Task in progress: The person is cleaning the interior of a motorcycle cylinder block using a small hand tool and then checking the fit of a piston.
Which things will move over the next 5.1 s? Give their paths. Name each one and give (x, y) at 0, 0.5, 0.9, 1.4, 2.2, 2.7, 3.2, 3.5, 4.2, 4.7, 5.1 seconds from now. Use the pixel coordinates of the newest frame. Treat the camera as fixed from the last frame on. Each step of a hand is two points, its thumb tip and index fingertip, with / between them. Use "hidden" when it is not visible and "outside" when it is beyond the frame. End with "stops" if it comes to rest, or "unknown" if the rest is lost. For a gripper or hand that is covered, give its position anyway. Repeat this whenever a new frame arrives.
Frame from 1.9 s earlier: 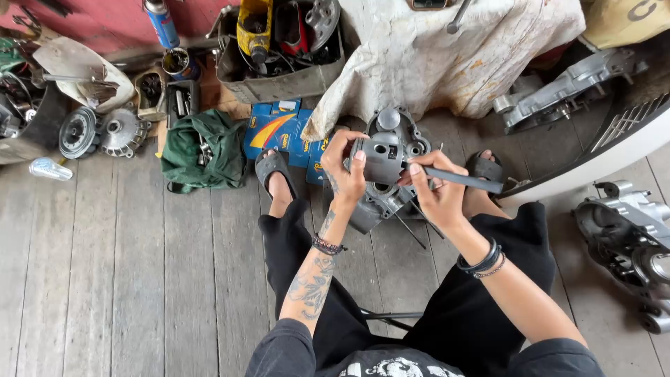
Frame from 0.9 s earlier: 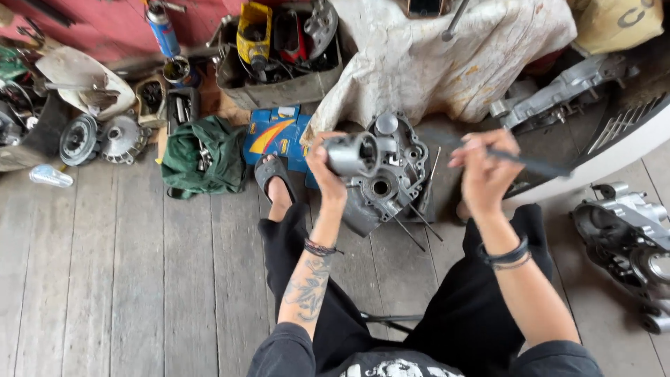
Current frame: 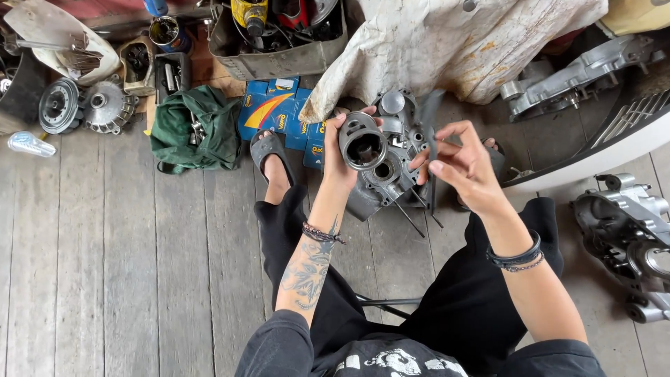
gray metal piston: (362, 142) (375, 142) (372, 129) (383, 131) (385, 144) (383, 148) (380, 144) (384, 144) (384, 144) (383, 147) (384, 155)
dark gray cleaning brush: (430, 147) (422, 153) (410, 162) (417, 160) (442, 153) (449, 142) (437, 151) (437, 152) (443, 147) (443, 148) (451, 140)
left hand: (343, 120)/(372, 108) (348, 120)/(369, 122) (341, 116)/(367, 123) (347, 118)/(378, 116) (392, 145)/(385, 126) (393, 147)/(386, 130) (368, 133)/(369, 121) (376, 131)/(372, 119) (376, 128)/(378, 117) (381, 134)/(375, 119) (374, 144)/(375, 131)
right hand: (432, 167)/(437, 137) (418, 146)/(417, 152) (400, 160)/(401, 166) (412, 158)/(426, 165) (414, 163)/(431, 160) (422, 149)/(438, 145) (409, 166)/(424, 154) (410, 164)/(426, 153) (414, 158)/(431, 150) (411, 158)/(433, 151) (423, 149)/(441, 144)

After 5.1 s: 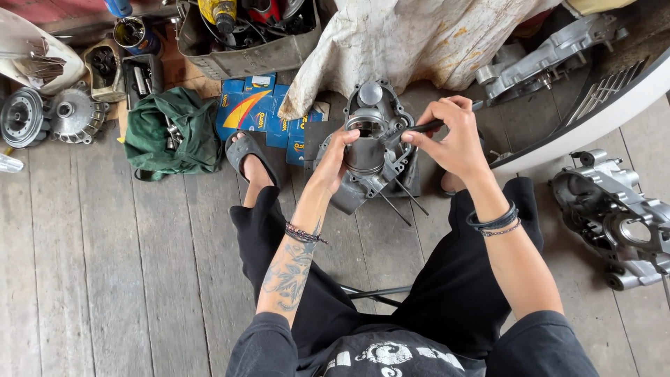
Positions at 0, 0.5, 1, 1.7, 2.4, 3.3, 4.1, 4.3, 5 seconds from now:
gray metal piston: (365, 146) (362, 151) (359, 151) (361, 153) (367, 144) (360, 132) (357, 134) (357, 135) (353, 130)
dark gray cleaning brush: (429, 126) (422, 134) (416, 139) (423, 135) (422, 136) (421, 131) stops
left hand: (354, 135)/(355, 122) (352, 134)/(364, 129) (347, 134)/(363, 127) (349, 135)/(362, 131) (364, 132)/(365, 115) (366, 127)/(358, 110) (364, 124)/(362, 114) (366, 127)/(362, 115) (363, 120)/(355, 107)
right hand: (402, 137)/(419, 130) (396, 148)/(411, 138) (391, 154)/(407, 142) (396, 150)/(413, 140) (391, 147)/(410, 140) (389, 139)/(411, 132) (387, 142)/(408, 133) (391, 140)/(413, 134) (386, 142)/(411, 134)

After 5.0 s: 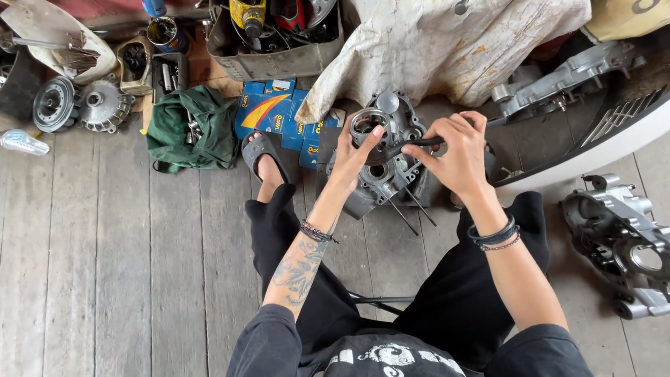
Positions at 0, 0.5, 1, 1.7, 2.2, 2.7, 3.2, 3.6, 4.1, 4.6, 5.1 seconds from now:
dark gray cleaning brush: (433, 140) (429, 147) (435, 140) (435, 142) (434, 140) (438, 136) (425, 151) (425, 150) (424, 150) (435, 140) (437, 143)
left hand: (382, 126)/(374, 114) (383, 130)/(377, 116) (382, 131)/(376, 117) (386, 133)/(381, 122) (382, 130)/(377, 122) (379, 128)/(376, 121) (381, 130)/(379, 122) (381, 129)/(377, 122) (378, 123)/(379, 119) (385, 126)/(381, 117) (389, 131)/(386, 123)
right hand: (402, 149)/(428, 143) (396, 156)/(421, 149) (408, 146)/(433, 143) (403, 151)/(426, 146) (404, 146)/(426, 144) (410, 141)/(432, 141) (394, 160)/(415, 152) (395, 158)/(415, 153) (397, 159)/(416, 152) (407, 147)/(427, 146) (409, 151)/(430, 146)

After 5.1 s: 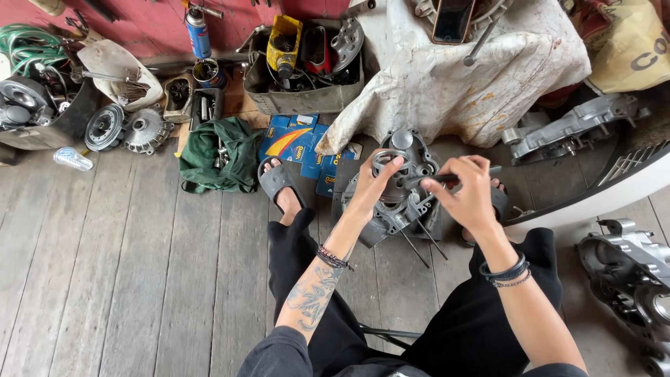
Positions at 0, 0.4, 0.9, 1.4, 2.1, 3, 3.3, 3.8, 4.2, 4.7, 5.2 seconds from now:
dark gray cleaning brush: (446, 177) (452, 179) (442, 185) (440, 184) (446, 180) (418, 177) (419, 189) (429, 183) (416, 192) (417, 194) (421, 188)
left hand: (402, 164)/(400, 157) (413, 172)/(405, 164) (399, 161)/(397, 158) (398, 160)/(397, 157) (405, 164)/(403, 159) (382, 152)/(393, 146) (386, 155)/(391, 158) (398, 163)/(391, 154) (396, 161)/(392, 150) (399, 169)/(395, 152) (400, 170)/(396, 152)
right hand: (420, 183)/(440, 180) (425, 184)/(446, 182) (417, 191)/(437, 187) (415, 190)/(433, 185) (422, 188)/(442, 185) (419, 181)/(422, 172) (411, 191)/(413, 185) (426, 185)/(427, 176) (408, 195)/(415, 192) (409, 193)/(417, 193) (413, 187)/(421, 189)

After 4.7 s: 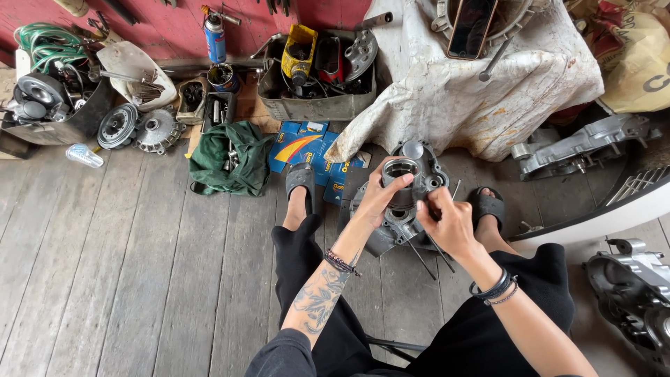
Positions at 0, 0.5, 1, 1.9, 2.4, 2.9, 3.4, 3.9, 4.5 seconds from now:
dark gray cleaning brush: (428, 204) (433, 198) (435, 194) (425, 194) (419, 194) (426, 191) (425, 189) (417, 193) (411, 200)
left hand: (413, 179)/(408, 162) (413, 180)/(409, 162) (412, 178)/(408, 159) (407, 173)/(401, 157) (405, 171)/(399, 158) (407, 172)/(401, 158) (377, 157)/(398, 154) (394, 165)/(401, 159) (391, 165)/(397, 160)
right hand: (421, 203)/(429, 204) (425, 198)/(433, 200) (428, 193)/(436, 195) (416, 190)/(425, 191) (413, 192)/(421, 191) (418, 188)/(427, 189) (419, 188)/(428, 190) (412, 193)/(419, 194) (403, 198)/(412, 198)

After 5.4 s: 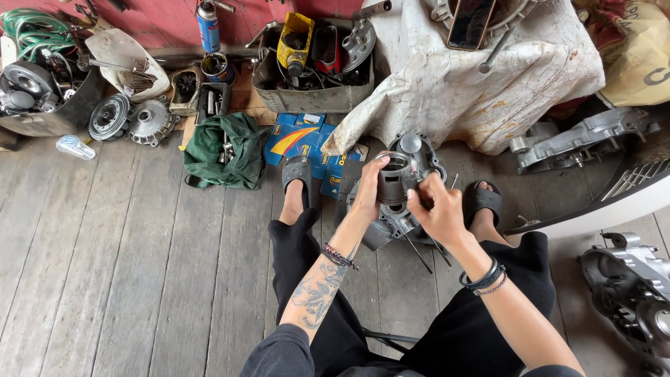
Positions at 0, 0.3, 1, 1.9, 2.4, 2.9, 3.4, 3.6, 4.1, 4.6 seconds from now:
dark gray cleaning brush: (419, 192) (430, 184) (436, 184) (440, 186) (437, 185) (432, 186) (433, 184) (436, 185) (429, 186) (422, 191)
left hand: (390, 158)/(399, 157) (391, 162)/(401, 159) (407, 169)/(407, 160) (409, 169)/(409, 155) (415, 176)/(408, 152) (412, 170)/(403, 148) (412, 171)/(404, 148) (415, 173)/(406, 149) (413, 169)/(401, 147) (406, 162)/(394, 144)
right hand: (411, 192)/(418, 194) (426, 179)/(432, 185) (430, 178)/(434, 182) (434, 181)/(441, 187) (432, 181)/(438, 187) (424, 183)/(430, 188) (426, 181)/(433, 186) (430, 180)/(436, 187) (424, 184)/(431, 188) (415, 189)/(423, 191)

